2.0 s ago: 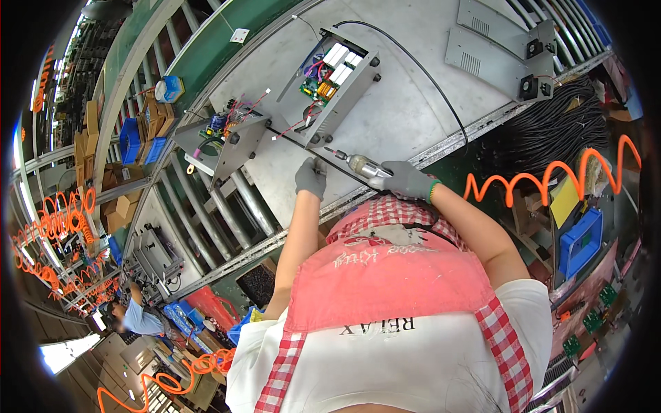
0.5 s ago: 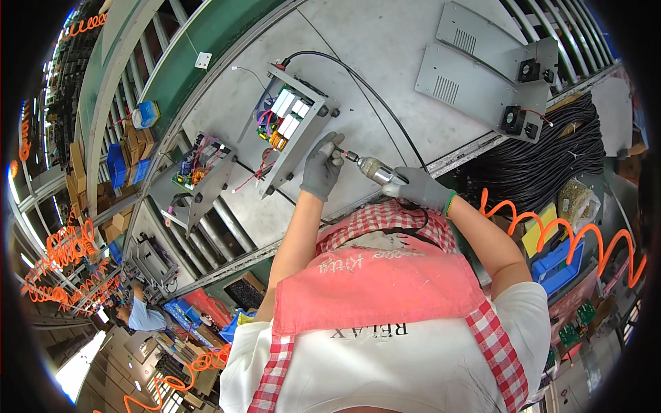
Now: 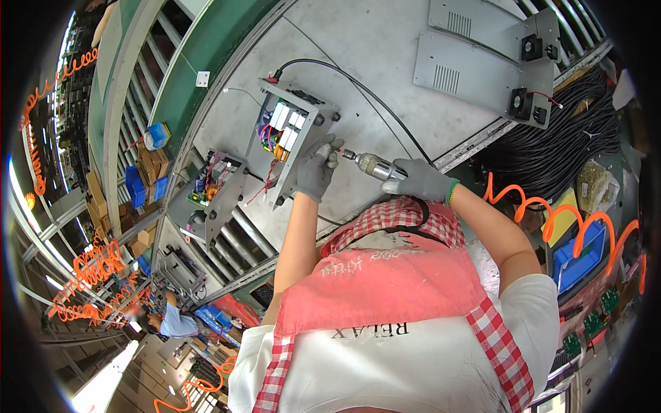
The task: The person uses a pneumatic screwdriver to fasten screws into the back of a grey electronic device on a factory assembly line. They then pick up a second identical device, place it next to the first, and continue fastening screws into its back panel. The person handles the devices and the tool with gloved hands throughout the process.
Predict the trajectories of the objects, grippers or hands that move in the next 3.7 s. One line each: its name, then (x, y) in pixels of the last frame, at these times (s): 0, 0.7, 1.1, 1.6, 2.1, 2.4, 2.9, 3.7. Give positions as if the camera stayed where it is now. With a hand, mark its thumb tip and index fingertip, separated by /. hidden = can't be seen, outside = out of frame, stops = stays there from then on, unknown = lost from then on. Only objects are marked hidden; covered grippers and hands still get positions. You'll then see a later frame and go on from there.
pneumatic screwdriver: (380, 168) (383, 161) (379, 145) (374, 142) (422, 139) (388, 163) (328, 229) hidden
grey device chassis with circuit board: (287, 136) (287, 136) (297, 132) (296, 133) (291, 130) (294, 127) (265, 158) (261, 144)
left hand: (327, 146)/(332, 136) (327, 142)/(335, 143) (280, 107)/(271, 107) (281, 105)/(277, 102) (289, 189)/(269, 195) (292, 183)/(276, 184) (280, 175)/(282, 173) (326, 316)/(330, 313)
right hand: (386, 189)/(399, 181) (382, 181)/(394, 174) (374, 168)/(389, 157) (372, 159)/(383, 155) (424, 151)/(428, 149) (410, 167)/(419, 162) (369, 197)/(368, 176) (290, 257)/(283, 246)

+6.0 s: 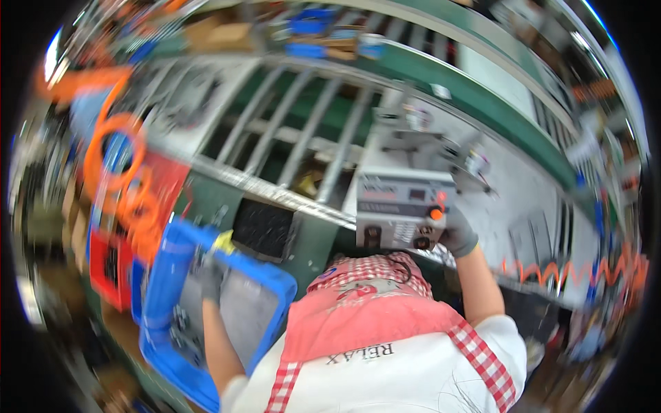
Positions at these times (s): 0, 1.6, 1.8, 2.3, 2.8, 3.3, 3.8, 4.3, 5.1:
pneumatic screwdriver: hidden (471, 238) (471, 238) (471, 238) (464, 244) (459, 249) (498, 219) (518, 225) (534, 219)
grey front panel with orange knob: (403, 212) (470, 157) (487, 156) stops
grey front panel with orange knob: hidden (401, 196) (480, 179) (431, 104) (420, 110) stops
left hand: (216, 257)/(214, 252) (361, 260)/(343, 240) (480, 196)/(439, 165) (396, 88)/(389, 101) (381, 85)/(386, 93) (446, 231)/(441, 230) (491, 227)/(490, 220) (478, 219)/(471, 219) (470, 218)/(469, 224)
right hand: (434, 222)/(425, 199) (491, 157)/(493, 165) (502, 188)/(494, 163) (449, 112)/(452, 93) (470, 179)/(479, 158) (488, 273)/(482, 274) (477, 250)/(492, 231) (506, 219)/(518, 220) (536, 213)/(542, 212)

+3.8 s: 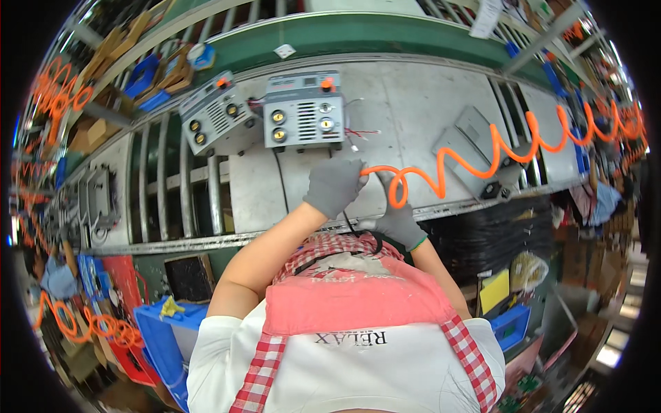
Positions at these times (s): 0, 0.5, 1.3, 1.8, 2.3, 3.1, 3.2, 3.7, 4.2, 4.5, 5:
pneumatic screwdriver: (356, 173) (419, 150) (428, 137) (392, 129) (231, 123) (142, 91) (144, 90) (143, 91) (135, 85) (121, 109) (143, 127)
grey device chassis with circuit board: (236, 129) (236, 129) (236, 129) (236, 129) (236, 129) (212, 132) (213, 133) (210, 129) (210, 131) hidden hidden
left hand: (365, 181)/(360, 173) (326, 190)/(326, 190) (336, 183)/(347, 185) (330, 164)/(344, 168) (246, 153)/(261, 154) (212, 130)/(212, 130) (217, 129)/(221, 128) (217, 127)/(225, 126) (199, 143)/(205, 136) (190, 141)/(200, 130) (242, 128)/(258, 133)
right hand: (359, 216)/(374, 181) (406, 147)/(423, 140) (435, 125)/(446, 117) (409, 115)/(420, 87) (262, 119)/(301, 62) (169, 90)/(188, 52) (176, 87)/(183, 56) (168, 98)/(179, 74) (164, 78)/(172, 44) (161, 96)/(166, 47) (210, 156)/(228, 81)

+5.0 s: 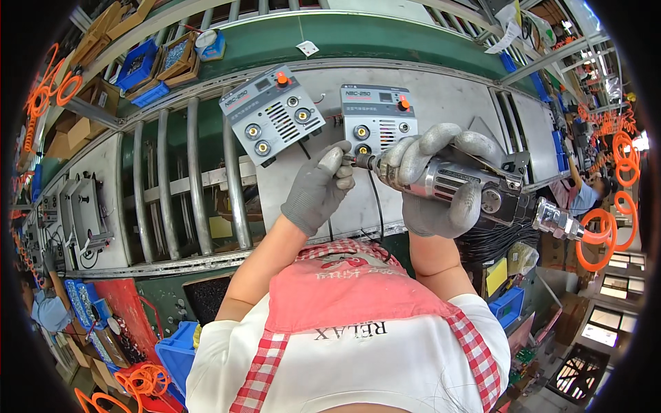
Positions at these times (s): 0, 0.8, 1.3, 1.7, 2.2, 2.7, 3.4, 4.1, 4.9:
pneumatic screwdriver: (465, 188) (457, 143) (441, 121) (434, 118) (472, 159) (328, 189) (334, 230) (323, 210) (316, 224)
left hand: (330, 141)/(346, 148) (350, 133)/(363, 150) (359, 135)/(352, 132) (367, 132)/(367, 132) (367, 159)/(365, 148) (326, 182)/(335, 193) (307, 237)/(305, 243) (324, 213)/(327, 212) (263, 178)/(272, 167)
right hand: (472, 215)/(469, 134) (460, 149)/(455, 106) (435, 118)/(441, 91) (410, 115)/(417, 90) (465, 194)/(488, 134) (363, 261)/(353, 236) (357, 241)/(352, 233) (337, 239)/(336, 210) (321, 251)/(322, 231)

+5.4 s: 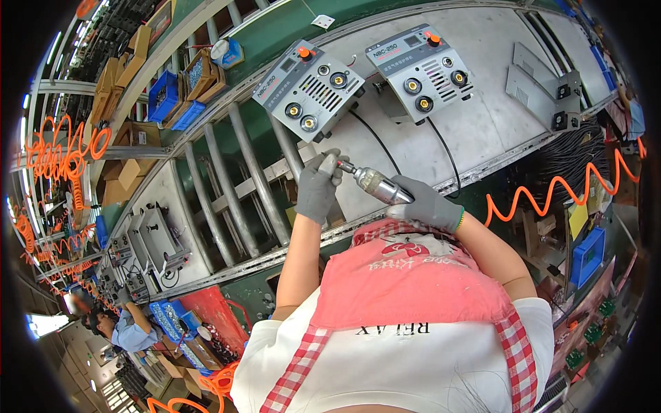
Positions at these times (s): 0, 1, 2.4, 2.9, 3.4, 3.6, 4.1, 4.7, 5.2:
pneumatic screwdriver: (382, 187) (369, 172) (401, 186) (402, 184) (392, 154) (395, 153) (390, 145) (407, 139) (447, 183)
grey device chassis with circuit board: (336, 116) (332, 115) (325, 121) (325, 121) (320, 125) (321, 121) (321, 122) (325, 120) (328, 118)
grey front panel with orange knob: (309, 91) (308, 88) (297, 95) (297, 95) (293, 99) (296, 96) (295, 97) (297, 97) (300, 95)
left hand: (324, 156)/(333, 151) (287, 117)/(294, 101) (333, 138)/(349, 147) (353, 143)/(359, 151) (349, 56)/(335, 59) (350, 62)/(335, 68) (348, 56)/(334, 63) (337, 36)/(329, 41) (279, 271)/(276, 277)
right hand: (390, 214)/(390, 196) (370, 196)/(372, 182) (408, 209)/(407, 195) (407, 203)/(406, 192) (394, 172)/(395, 165) (394, 171)/(394, 163) (390, 162)/(392, 159) (411, 161)/(408, 147) (457, 197)/(446, 187)

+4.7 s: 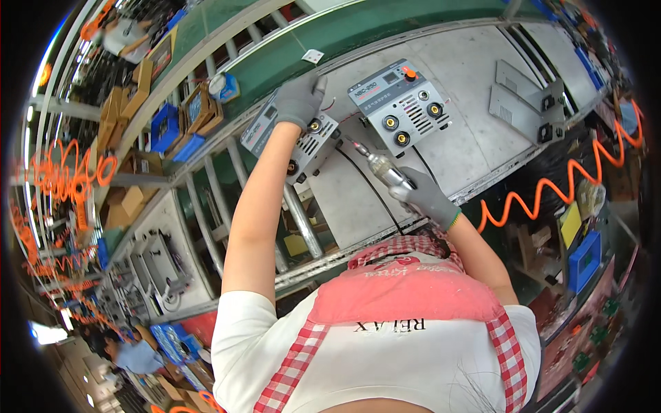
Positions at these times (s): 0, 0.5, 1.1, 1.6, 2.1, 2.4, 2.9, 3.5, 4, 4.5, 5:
pneumatic screwdriver: (389, 173) (429, 211) (429, 208) (423, 205) (430, 213) (439, 216) (444, 219) (432, 205) (426, 201) (444, 215) (454, 215)
left hand: (323, 79)/(316, 83) (277, 296)/(274, 302) (289, 318)/(286, 316) (282, 258)/(290, 261) (371, 171)/(381, 174) (386, 167)/(397, 171) (385, 167)/(391, 174) (360, 121)/(365, 110) (354, 122)/(369, 113) (354, 151)/(357, 146) (400, 157)/(410, 168)
right hand: (392, 194)/(391, 181) (439, 224)/(429, 215) (438, 224)/(430, 213) (434, 224)/(425, 209) (437, 238)/(428, 210) (442, 240)/(437, 212) (445, 242)/(443, 216) (432, 227)/(431, 206) (426, 218)/(423, 202) (447, 236)/(443, 216) (459, 239)/(453, 221)

